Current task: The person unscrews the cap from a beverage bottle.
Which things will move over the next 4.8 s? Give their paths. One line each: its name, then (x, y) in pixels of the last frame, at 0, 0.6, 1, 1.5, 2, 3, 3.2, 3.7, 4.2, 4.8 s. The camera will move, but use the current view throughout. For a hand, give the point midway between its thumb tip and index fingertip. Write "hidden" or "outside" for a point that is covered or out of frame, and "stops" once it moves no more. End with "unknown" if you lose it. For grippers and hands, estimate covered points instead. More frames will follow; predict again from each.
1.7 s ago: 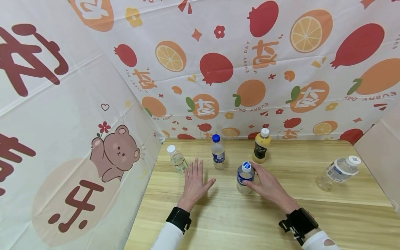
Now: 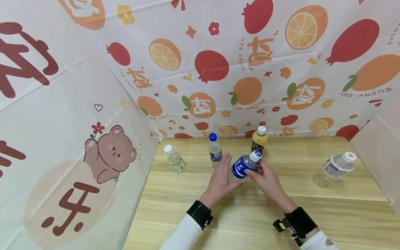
clear bottle with wide blue label: (241, 169) (239, 170) (238, 171) (237, 173) (235, 175) (238, 179) (237, 178) (237, 178) stops
white bottle cap with blue top: (256, 156) (254, 157) (253, 159) (250, 163) (250, 165) stops
left hand: (237, 170) (241, 170) (240, 171) (237, 175) (235, 178) (239, 181) (239, 181) (237, 180) (237, 180) (235, 177)

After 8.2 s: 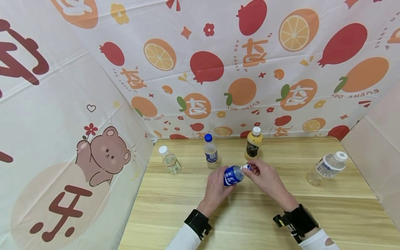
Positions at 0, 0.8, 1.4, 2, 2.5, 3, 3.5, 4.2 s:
white bottle cap with blue top: (247, 168) (246, 169) (249, 168) (258, 174) (261, 181) stops
right hand: (245, 169) (243, 171) (246, 171) (256, 176) (259, 184) (260, 187) (260, 187) (246, 175)

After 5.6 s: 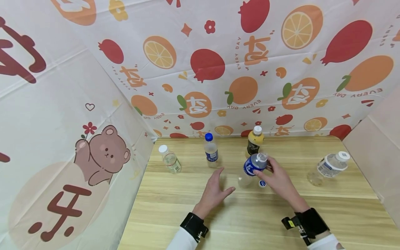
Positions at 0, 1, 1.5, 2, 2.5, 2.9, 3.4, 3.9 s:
clear bottle with wide blue label: (252, 169) (281, 152) (282, 152) (284, 150) stops
left hand: (227, 180) (216, 181) unknown
right hand: (260, 164) (290, 145) (289, 145) (293, 145) (269, 142) (262, 136) (257, 136) (260, 139)

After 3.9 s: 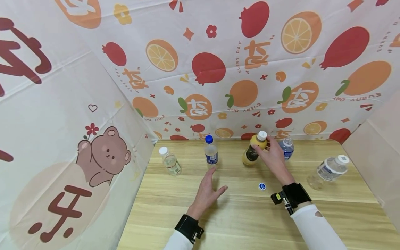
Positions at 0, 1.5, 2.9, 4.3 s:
yellow bottle with black label: (254, 149) (240, 170) (237, 176) (237, 179)
plain white bottle cap: (262, 135) (253, 157) (251, 164) (251, 167)
left hand: (219, 179) (240, 171) (236, 178) (238, 182)
right hand: (260, 142) (248, 166) (248, 165) (246, 169)

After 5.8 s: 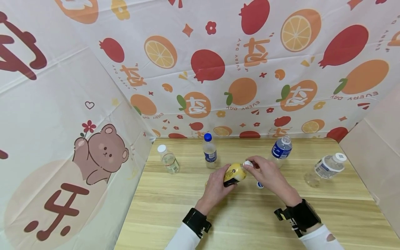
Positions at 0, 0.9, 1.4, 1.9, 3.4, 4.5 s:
plain white bottle cap: (248, 164) (248, 165) (248, 165) (249, 166) (254, 167) (255, 174)
right hand: (245, 165) (246, 165) (245, 166) (246, 166) (252, 167) (253, 176)

